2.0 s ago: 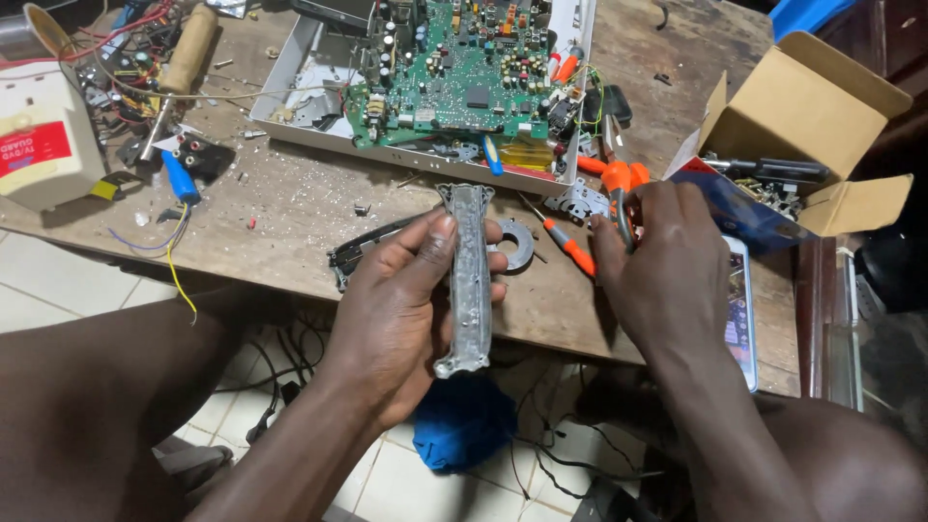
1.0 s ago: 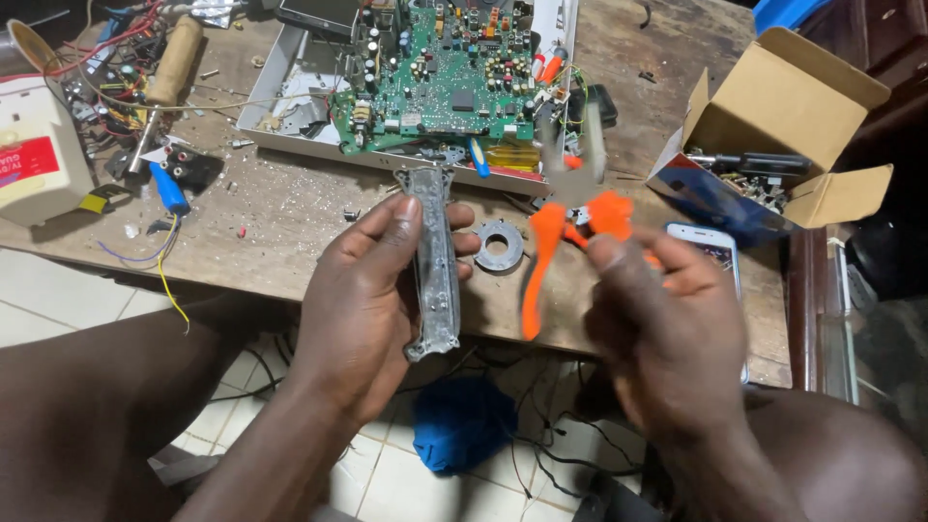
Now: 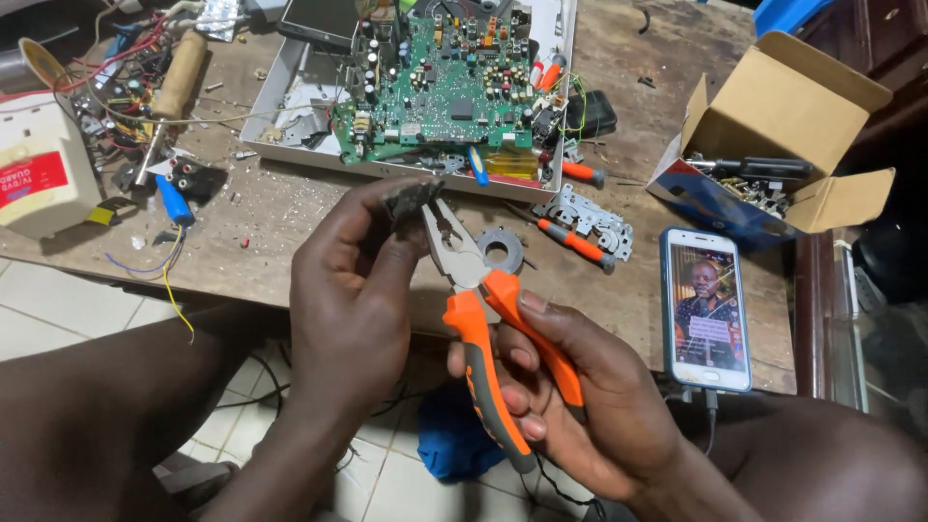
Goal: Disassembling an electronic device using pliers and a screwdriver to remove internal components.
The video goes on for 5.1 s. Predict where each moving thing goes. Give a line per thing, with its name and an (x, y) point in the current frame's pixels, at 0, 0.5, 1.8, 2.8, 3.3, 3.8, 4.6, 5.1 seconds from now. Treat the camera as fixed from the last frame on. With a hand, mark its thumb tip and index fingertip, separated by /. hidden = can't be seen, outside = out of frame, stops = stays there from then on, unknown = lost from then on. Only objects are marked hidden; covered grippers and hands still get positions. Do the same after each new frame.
long grey metal casing piece: (407, 212) (410, 225) (426, 240) (426, 238) (440, 229) (444, 236) (434, 252) (417, 262)
orange-handled pliers: (484, 302) (487, 308) (484, 338) (501, 318) (522, 315) (517, 319) (503, 320) (572, 288)
left hand: (414, 231)/(432, 191) (394, 259)/(441, 191) (414, 274)/(450, 214) (434, 226)/(436, 168) (456, 248)/(459, 168) (467, 272)/(469, 172) (440, 302)/(446, 178) (439, 273)/(435, 227)
right hand: (525, 297)/(536, 361) (529, 303)/(538, 370) (502, 328)/(477, 436) (529, 317)/(449, 345) (508, 345)/(500, 301) (501, 345)/(506, 304) (489, 345)/(495, 322) (567, 315)/(588, 305)

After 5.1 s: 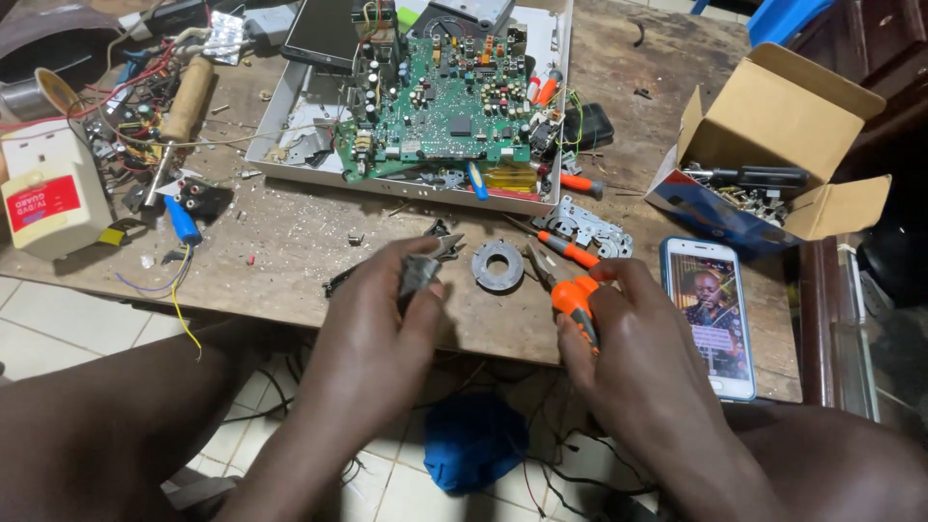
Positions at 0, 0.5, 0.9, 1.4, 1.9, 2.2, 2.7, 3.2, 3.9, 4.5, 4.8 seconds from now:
long grey metal casing piece: (416, 276) (440, 291) (410, 262) (397, 122) (399, 112) (400, 106) (401, 97) (392, 84) hidden hidden hidden
orange-handled pliers: (571, 297) (554, 282) (580, 274) stops
green circuit board: (445, 100) (445, 100) (445, 100) (445, 100) (440, 83) (439, 61) (429, 37) (427, 27) (424, 98) (426, 101) (420, 109)
yellow-handled screwdriver: (510, 177) (510, 177) (510, 177) (510, 177) (510, 177) (510, 177) (513, 175) (539, 165) (537, 161) (536, 172) (478, 159)
left hand: (437, 286)/(433, 240) (446, 306)/(438, 301) (419, 291)/(411, 290) (366, 127)/(373, 165) (454, 142)/(458, 137) (452, 128)/(437, 135) (408, 101)/(399, 85) (403, 89)/(395, 78) (416, 170)/(425, 165) (432, 180)/(413, 168) (366, 171)/(359, 165)
right hand: (565, 325)/(587, 314) (550, 277)/(577, 275) (527, 198)/(527, 174) (532, 173)/(533, 163) (549, 178)/(514, 137) (533, 178)/(522, 150) (530, 179)/(521, 159) (573, 170)/(556, 147) (563, 154)/(562, 150) (550, 180)/(557, 157) (497, 168)/(494, 139)

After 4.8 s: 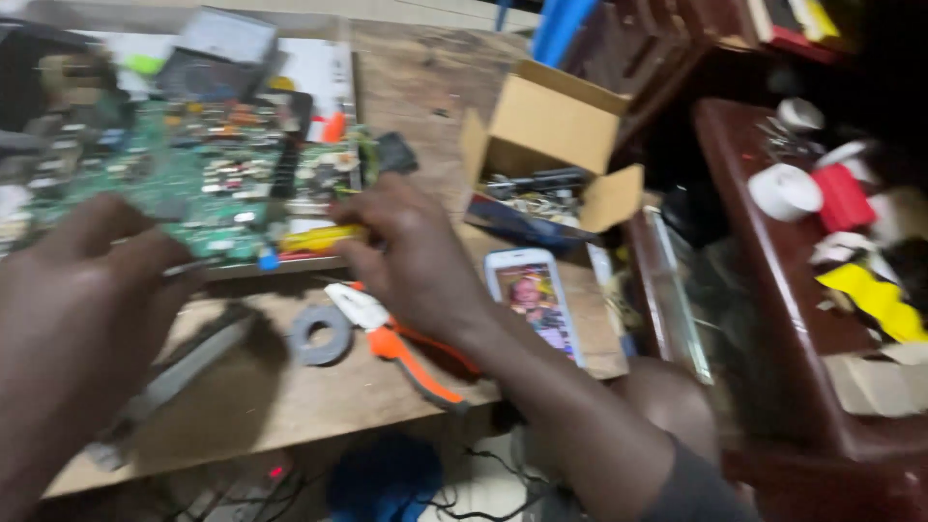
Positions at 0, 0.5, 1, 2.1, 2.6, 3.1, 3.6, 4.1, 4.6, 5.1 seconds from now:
long grey metal casing piece: hidden (292, 303) (313, 313) (240, 336) (206, 365) (218, 387) (191, 403) (211, 393) (209, 387) (181, 397)
red-handled screwdriver: (304, 257) (304, 257) (356, 263) (341, 233) (210, 474) (209, 468) (207, 482) (248, 480) (254, 475) (256, 478)
yellow-handled screwdriver: (319, 238) (384, 238) (371, 239) stops
left hand: (197, 271)/(186, 267) (302, 314)/(296, 279) (330, 338)/(315, 288) (102, 187)/(277, 223) (27, 311)/(144, 343) outside/(284, 323) (52, 347)/(355, 349) (137, 310)/(232, 412) (98, 320)/(223, 412) (58, 339)/(197, 429)
right hand: (338, 245)/(328, 217) (415, 237)/(407, 235) (399, 269)/(391, 257) (427, 288)/(425, 254) (257, 462)/(218, 443) (273, 455)/(244, 430) (282, 459)/(261, 446) (277, 474)/(260, 485) (283, 472)/(271, 481) (265, 486)/(233, 478)

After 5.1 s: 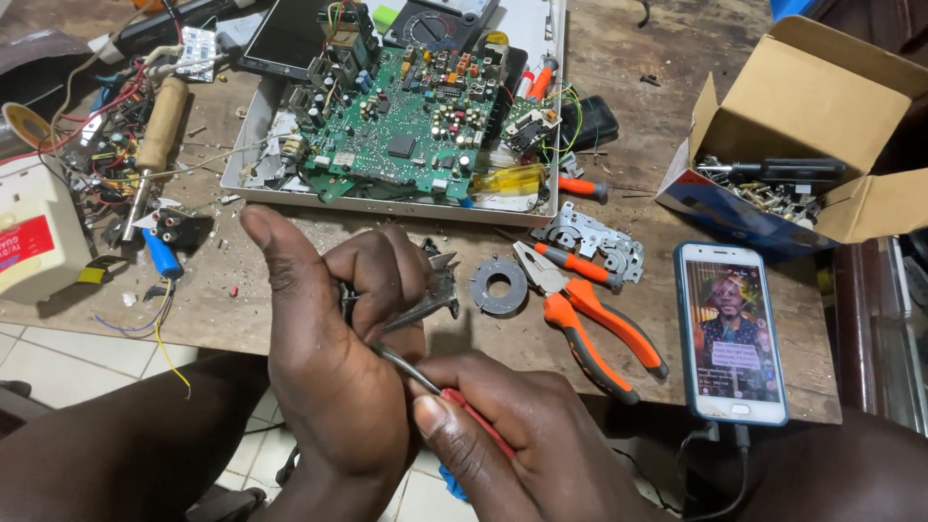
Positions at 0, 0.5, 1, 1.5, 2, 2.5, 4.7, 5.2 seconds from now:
long grey metal casing piece: (347, 300) (333, 302) (414, 309) (427, 299) (461, 295) (449, 316) hidden hidden
red-handled screwdriver: (451, 397) (446, 400) (476, 381) (454, 398) (453, 375) (468, 402) (587, 216) (593, 212)
left hand: (250, 221)/(356, 335) (232, 225)/(341, 340) (238, 238)/(445, 304) (257, 226)/(399, 325) (309, 220)/(396, 327) (262, 236)/(391, 365) unknown
right hand: (419, 406)/(377, 391) (416, 409)/(383, 405) (446, 391)/(419, 406) (422, 405)/(409, 396) (464, 400)/(423, 349) (458, 399)/(434, 369) (583, 229)/(585, 290) (591, 226)/(591, 287)

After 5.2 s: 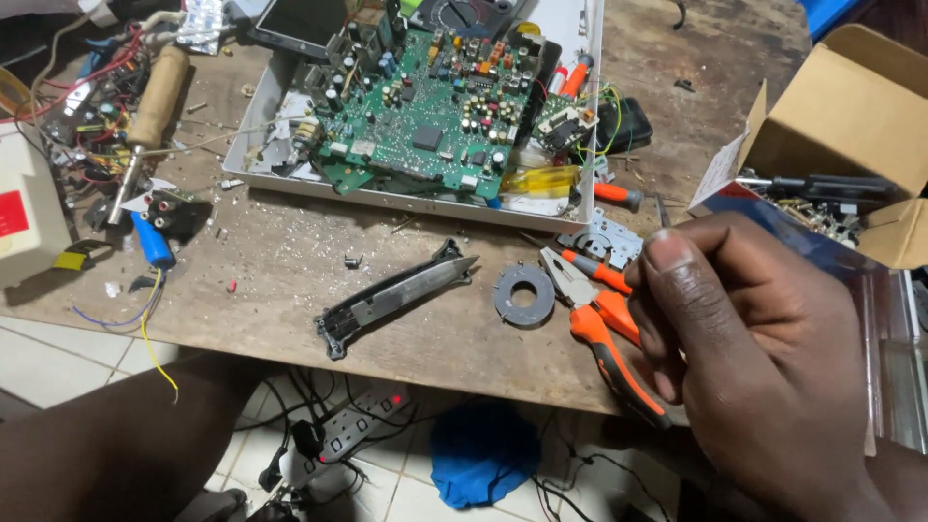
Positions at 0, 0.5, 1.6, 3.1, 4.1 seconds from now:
long grey metal casing piece: hidden hidden (418, 413) (429, 290) (355, 308)
red-handled screwdriver: (664, 220) (677, 216) (525, 465) (494, 387) (537, 405)
right hand: (663, 237)/(654, 305) (691, 250)/(647, 286) (482, 475)/(464, 425) (509, 434)/(508, 384) (500, 422)/(501, 385)

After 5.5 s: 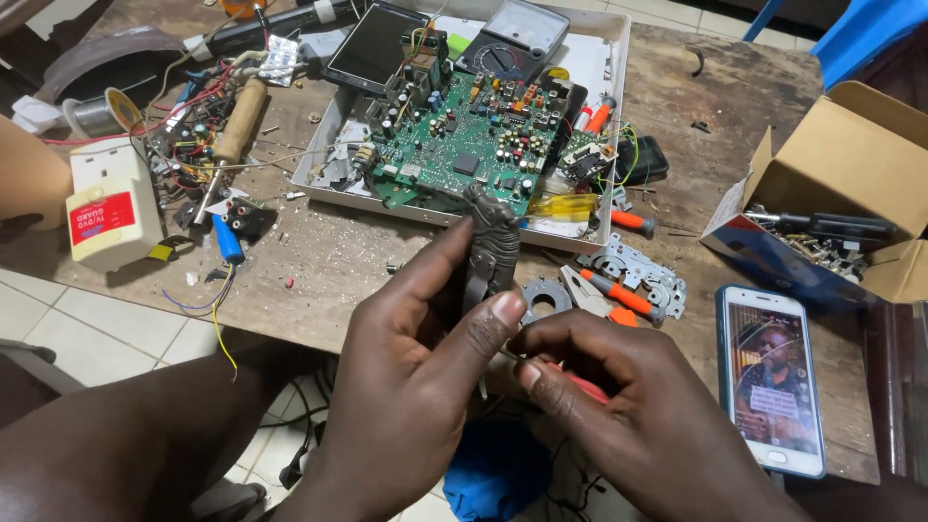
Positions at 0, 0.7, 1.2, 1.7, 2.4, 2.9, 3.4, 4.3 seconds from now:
long grey metal casing piece: (489, 273) (441, 299) (406, 299) (417, 319) (411, 272) (434, 302) (443, 245) (399, 301)
red-handled screwdriver: (563, 376) (557, 371) (545, 392) (476, 407) (458, 407) (466, 413) (473, 419) (480, 417)
left hand: (514, 305)/(485, 215) (449, 261)/(472, 208) (341, 222)/(447, 206) (370, 230)/(470, 252) (388, 254)/(461, 298) (400, 231)/(485, 298) (432, 255)/(494, 330) (324, 216)/(470, 214)
right hand: (522, 373)/(503, 366) (523, 370)/(508, 361) (507, 391)/(485, 369) (480, 419)/(477, 486) (447, 422)/(482, 492) (454, 430)/(449, 466) (461, 444)/(461, 473) (458, 440)/(464, 500)

